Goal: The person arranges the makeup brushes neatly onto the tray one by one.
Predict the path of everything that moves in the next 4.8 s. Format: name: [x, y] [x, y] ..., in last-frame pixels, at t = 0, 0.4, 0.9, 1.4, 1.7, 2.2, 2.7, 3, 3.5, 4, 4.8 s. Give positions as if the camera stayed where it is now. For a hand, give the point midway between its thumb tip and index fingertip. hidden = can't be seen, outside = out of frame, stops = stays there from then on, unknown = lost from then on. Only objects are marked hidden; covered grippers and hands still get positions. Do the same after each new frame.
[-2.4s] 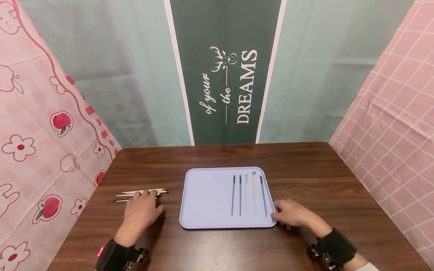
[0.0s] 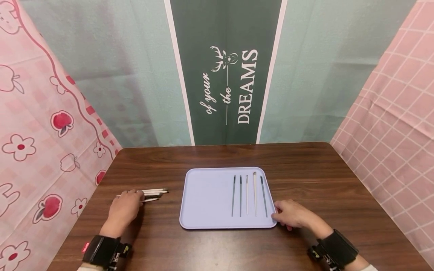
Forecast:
small white makeup brush: [138, 202] [142, 205] [152, 204] [165, 205] [173, 202] [188, 198] [196, 198] [202, 198] [210, 197] [216, 197] [222, 197]
left hand: [142, 206] [142, 207] [155, 203] [169, 203] [176, 201] [189, 198] [199, 197] [205, 195] [213, 194] [220, 192] [226, 193]

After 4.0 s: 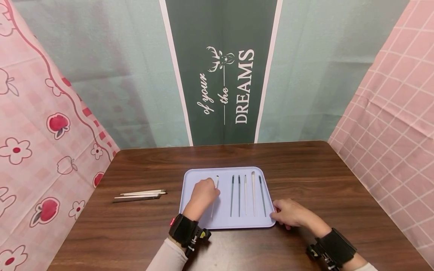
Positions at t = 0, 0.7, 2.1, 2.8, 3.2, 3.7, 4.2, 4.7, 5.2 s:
small white makeup brush: [214, 197] [220, 197] [224, 197] stops
left hand: [218, 193] [224, 193] [227, 193] [227, 193] [227, 189] [217, 191] [198, 194] [174, 197] [153, 202]

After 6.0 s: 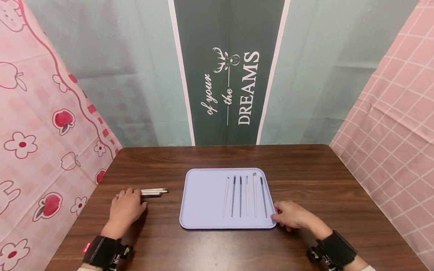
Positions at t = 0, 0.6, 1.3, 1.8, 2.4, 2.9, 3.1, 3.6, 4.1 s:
black makeup brush: [137, 198] [137, 198] [139, 201] [143, 196] [157, 203] [172, 204] [178, 203] [190, 200] [197, 199]
left hand: [143, 202] [144, 202] [143, 202] [148, 198] [164, 200] [176, 197] [181, 196] [192, 196] [200, 194]

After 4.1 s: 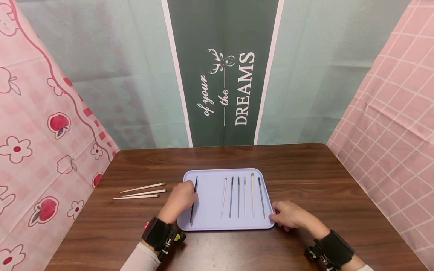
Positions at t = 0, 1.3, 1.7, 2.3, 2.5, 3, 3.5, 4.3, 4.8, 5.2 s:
black makeup brush: [194, 200] [211, 198] [215, 198] stops
left hand: [197, 196] [214, 191] [217, 191] [218, 191] [218, 191] [216, 192] [199, 195] [160, 202] [150, 203] [147, 204]

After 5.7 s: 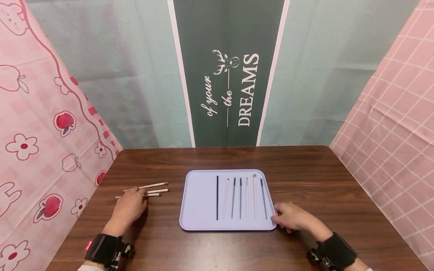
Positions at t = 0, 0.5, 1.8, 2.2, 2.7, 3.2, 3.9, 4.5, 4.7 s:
long white makeup brush: [139, 196] [137, 201] [172, 206] [179, 205] [188, 202] [194, 201] [202, 199] [205, 198] [207, 198]
left hand: [148, 201] [146, 202] [176, 199] [182, 197] [191, 193] [198, 193] [206, 190] [209, 190] [211, 190]

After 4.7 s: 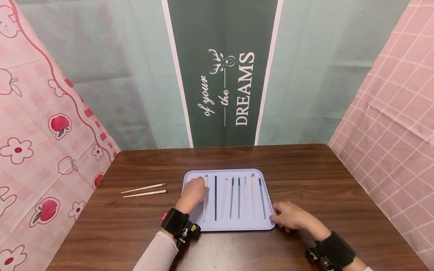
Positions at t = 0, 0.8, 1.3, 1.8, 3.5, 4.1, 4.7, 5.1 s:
cream makeup brush with dark tip: [146, 193] [146, 193] [146, 193] [146, 193] [146, 193] [146, 197] [155, 196] [160, 200]
left hand: [209, 190] [209, 188] [208, 188] [192, 192] [149, 199] [150, 199] [157, 196] [162, 200]

